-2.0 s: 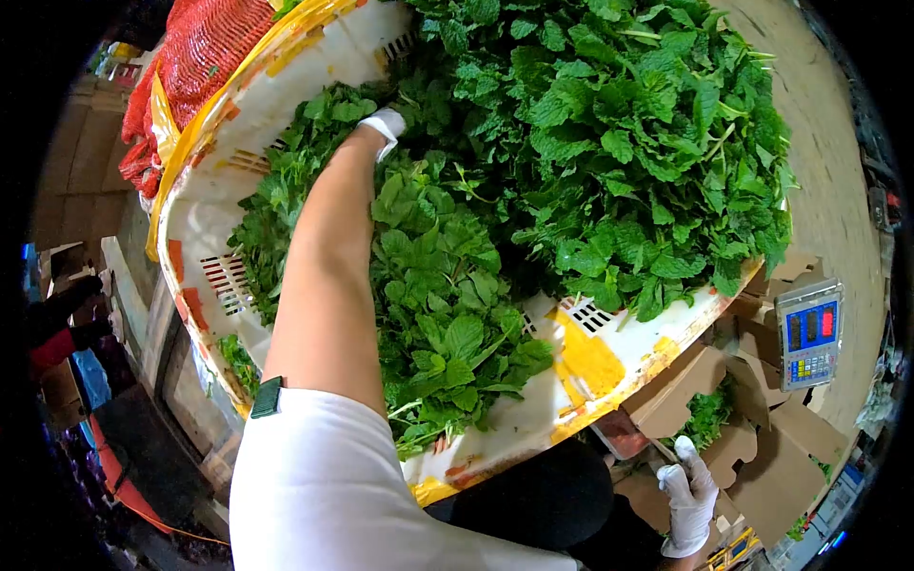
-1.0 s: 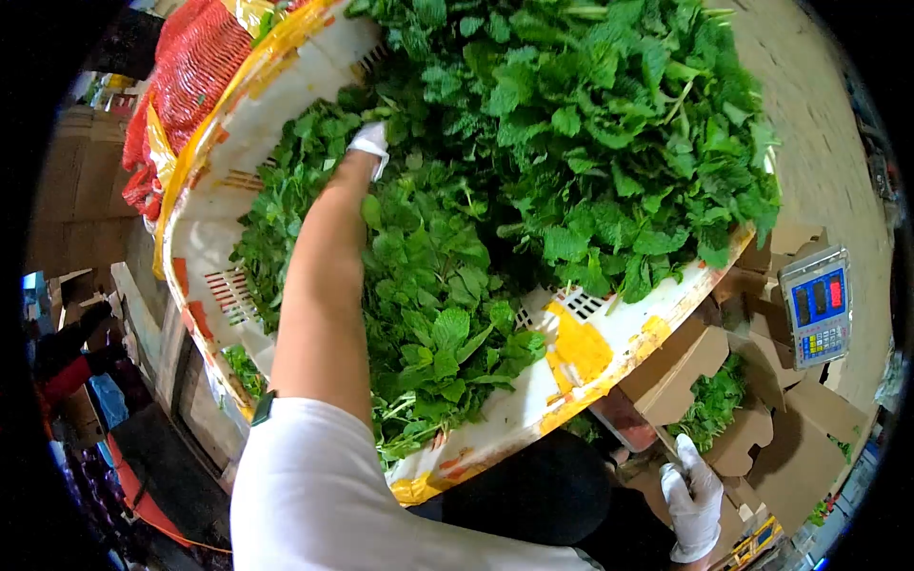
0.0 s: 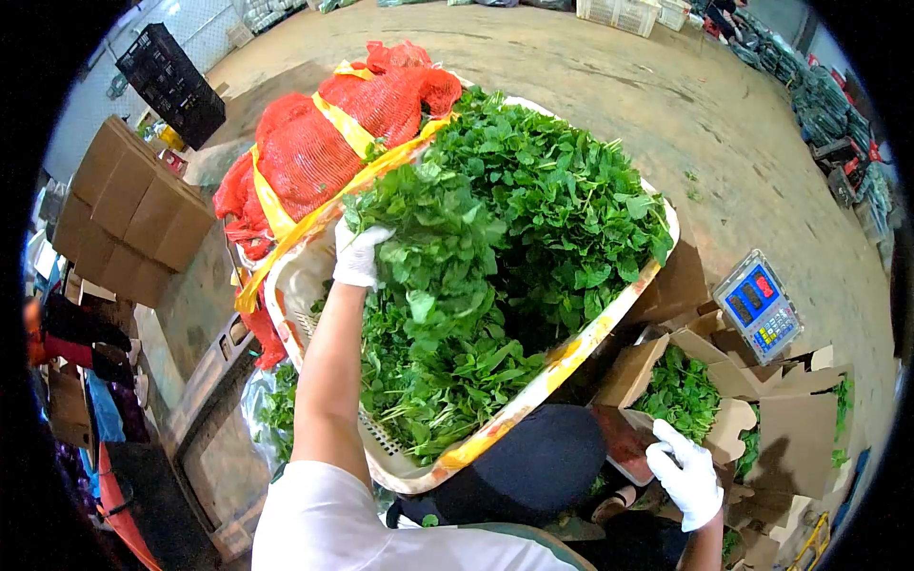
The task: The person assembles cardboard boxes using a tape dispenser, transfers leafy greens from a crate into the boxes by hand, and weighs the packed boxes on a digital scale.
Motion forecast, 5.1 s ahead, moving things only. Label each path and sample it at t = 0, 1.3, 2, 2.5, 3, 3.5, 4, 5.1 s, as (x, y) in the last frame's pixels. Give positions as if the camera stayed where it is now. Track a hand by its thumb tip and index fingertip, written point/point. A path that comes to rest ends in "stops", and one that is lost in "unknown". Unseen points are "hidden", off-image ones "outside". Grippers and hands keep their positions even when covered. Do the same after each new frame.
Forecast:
bunch of leafy greens: (428, 236) (511, 329) (737, 367) (696, 383) (712, 410) (710, 400) (671, 395) (683, 395)
left hand: (387, 229)/(381, 197) (392, 182)/(422, 137) (711, 391)/(746, 351) (698, 404)/(725, 392) (699, 357)/(714, 349) (691, 406)/(697, 391) (668, 399)/(657, 398) (633, 378)/(626, 377)
right hand: (657, 455)/(665, 429) (561, 329)/(545, 311) (730, 350)/(712, 331) (719, 453)/(724, 444) (752, 425)/(751, 413) (695, 434)/(732, 388) (690, 402)/(688, 402) (722, 446)/(718, 444)

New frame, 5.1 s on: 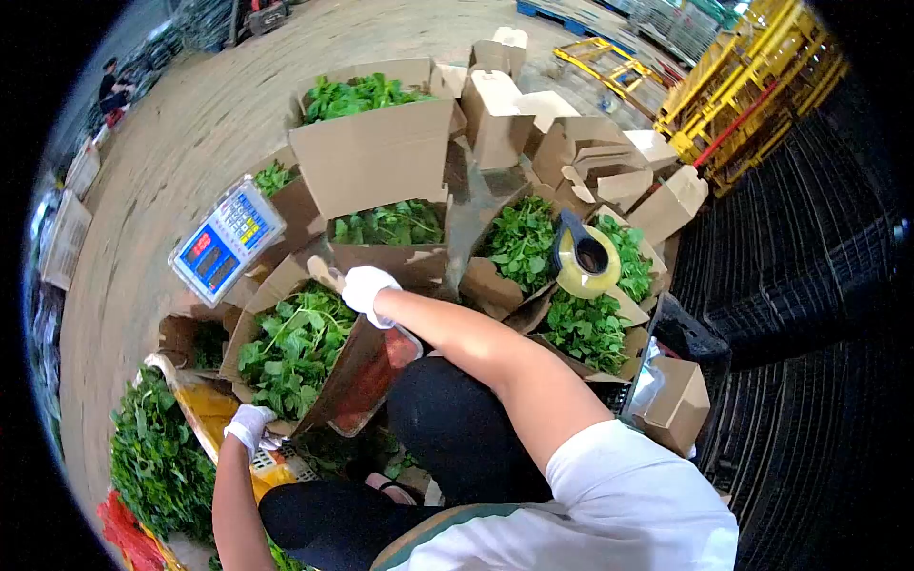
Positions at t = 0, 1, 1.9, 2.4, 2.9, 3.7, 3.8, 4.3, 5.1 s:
open cardboard box: (300, 347) (660, 281) (707, 395) (706, 308) (699, 288) (692, 295) (698, 282) stops
bunch of leafy greens: (296, 347) (673, 248) (709, 393) (710, 302) (704, 283) (705, 287) (711, 280) stops
left hand: (274, 413)/(275, 417) (605, 336)/(579, 298) (702, 463)/(686, 472) (694, 359)/(687, 363) (699, 332)/(687, 342) (642, 344)/(630, 340) (617, 331)/(607, 325) (351, 323)/(351, 313) (234, 353)/(237, 350)
right hand: (348, 294)/(353, 293) (755, 256)/(754, 237) (752, 342)/(751, 340) (754, 275)/(752, 274) (751, 259)/(742, 259) (761, 280)/(773, 278) (768, 268)/(781, 262) (568, 129)/(568, 128) (595, 186)/(596, 186)

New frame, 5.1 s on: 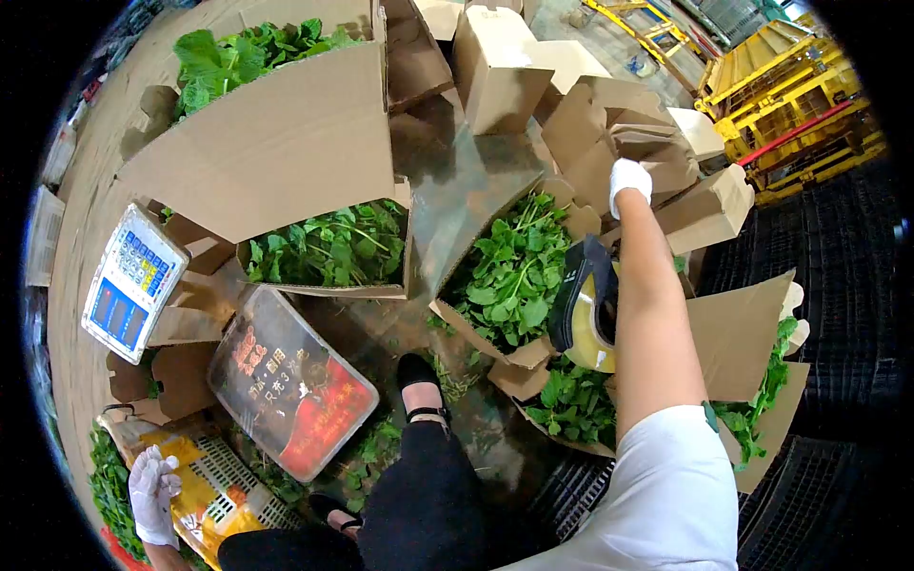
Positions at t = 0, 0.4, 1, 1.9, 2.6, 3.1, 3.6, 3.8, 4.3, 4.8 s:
open cardboard box: (614, 138) (636, 110) outside (236, 548) (234, 498) (237, 484) (244, 454) (252, 461) (252, 457) (252, 451)
left hand: (152, 460)/(155, 450) (161, 504)/(163, 492) unknown
right hand: (618, 183)/(619, 181) (744, 66)/(739, 72) unknown

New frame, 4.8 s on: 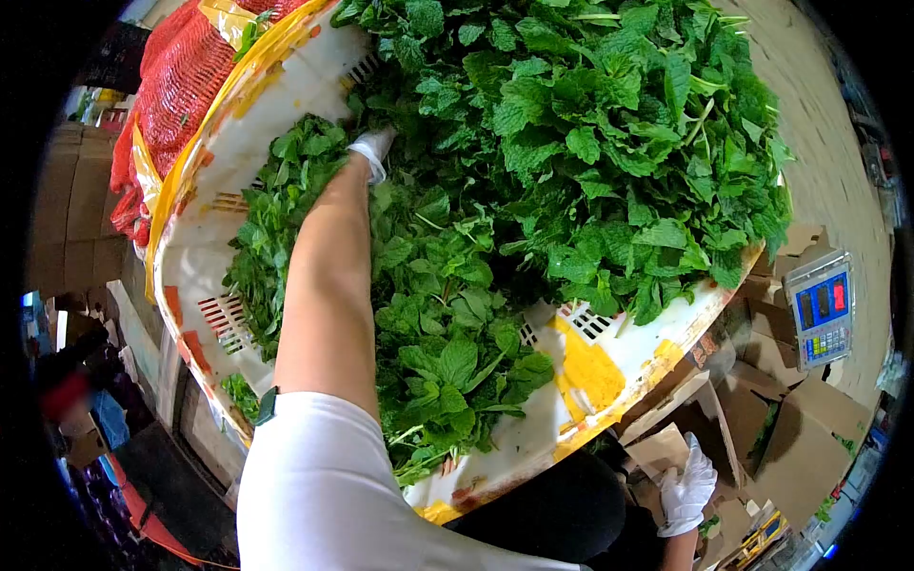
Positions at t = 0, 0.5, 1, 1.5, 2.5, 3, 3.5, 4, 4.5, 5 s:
open cardboard box: (685, 434) (682, 436) (682, 439) (676, 435) (692, 458) (668, 537) stops
bunch of leafy greens: (400, 178) (395, 182) (403, 178) (417, 189) (385, 302) (403, 336) (324, 413) (347, 351) (376, 332) (491, 389)
left hand: (392, 132)/(387, 139) (372, 142)/(364, 147) (380, 152)/(372, 152) (428, 159)/(414, 150) (364, 320)/(327, 290) (354, 339)/(312, 309) (380, 463)/(360, 449) (298, 501)/(259, 425) (318, 300)/(363, 251) (356, 313)/(397, 138)
right hand: (674, 475)/(694, 436) (672, 474)/(691, 438) (671, 473)/(689, 438) (668, 478)/(694, 443) (669, 504)/(687, 486) (671, 539)/(723, 517) (390, 492)/(433, 463) (419, 331)/(433, 292) (425, 319)/(426, 289) (501, 455)/(481, 360)

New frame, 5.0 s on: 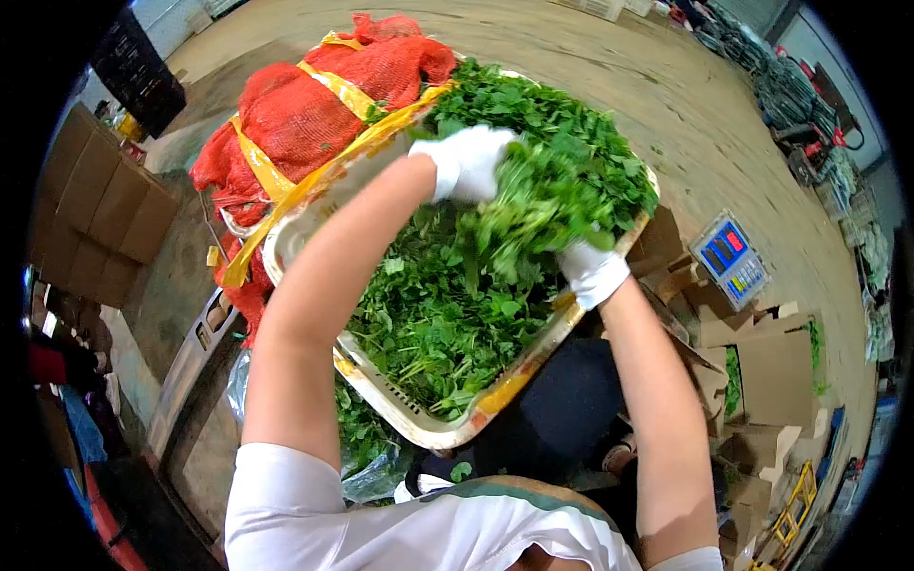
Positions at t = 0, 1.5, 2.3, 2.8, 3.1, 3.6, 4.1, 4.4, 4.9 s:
bunch of leafy greens: (540, 207) (663, 374) (663, 380) (648, 383) (653, 378) (655, 368) (648, 365) (645, 378) (652, 384)
left hand: (501, 194)/(513, 155) (675, 405)/(690, 380) (655, 398)/(678, 367) (613, 368)/(641, 358) (643, 357)/(660, 350) (634, 386)/(653, 379) (632, 359)/(638, 354) (636, 355)/(633, 351) (642, 363)/(650, 358)
right hand: (548, 208)/(538, 190) (684, 390)/(678, 379) (686, 388)/(683, 384) (667, 387)/(680, 379) (656, 387)/(669, 378) (677, 393)/(692, 378) (661, 385)/(678, 378) (687, 419)/(686, 419) (685, 432)/(684, 434)

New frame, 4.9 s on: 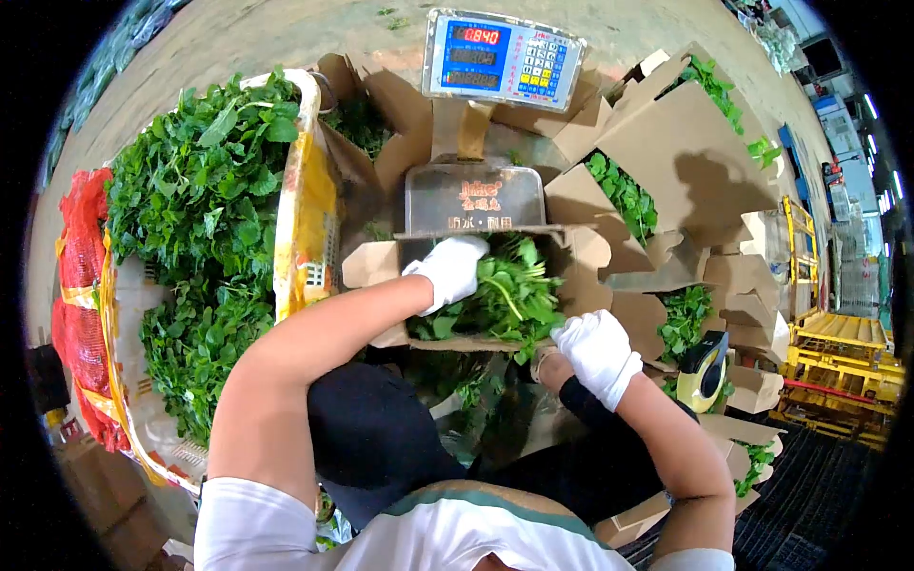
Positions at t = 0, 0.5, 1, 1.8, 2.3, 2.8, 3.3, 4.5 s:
open cardboard box: (483, 288) (479, 282) (484, 297) (481, 286) (478, 281) (448, 294) (461, 287) (451, 286)
bunch of leafy greens: (493, 293) (485, 289) (486, 300) (481, 291) (476, 282) (462, 285) stops
left hand: (461, 277)/(472, 259) (445, 303)/(484, 249) (447, 371)/(453, 354) (436, 331)/(442, 321) (219, 354)/(220, 337) (162, 298)/(156, 288) (282, 286)/(278, 289) (255, 301)/(254, 303)
right hand: (568, 340)/(570, 342) (555, 336)/(554, 313) (604, 307)/(602, 252) (543, 312)/(542, 310) (457, 281)/(461, 286) (494, 318)/(501, 276) (506, 332)/(500, 298) (497, 327)/(491, 288)

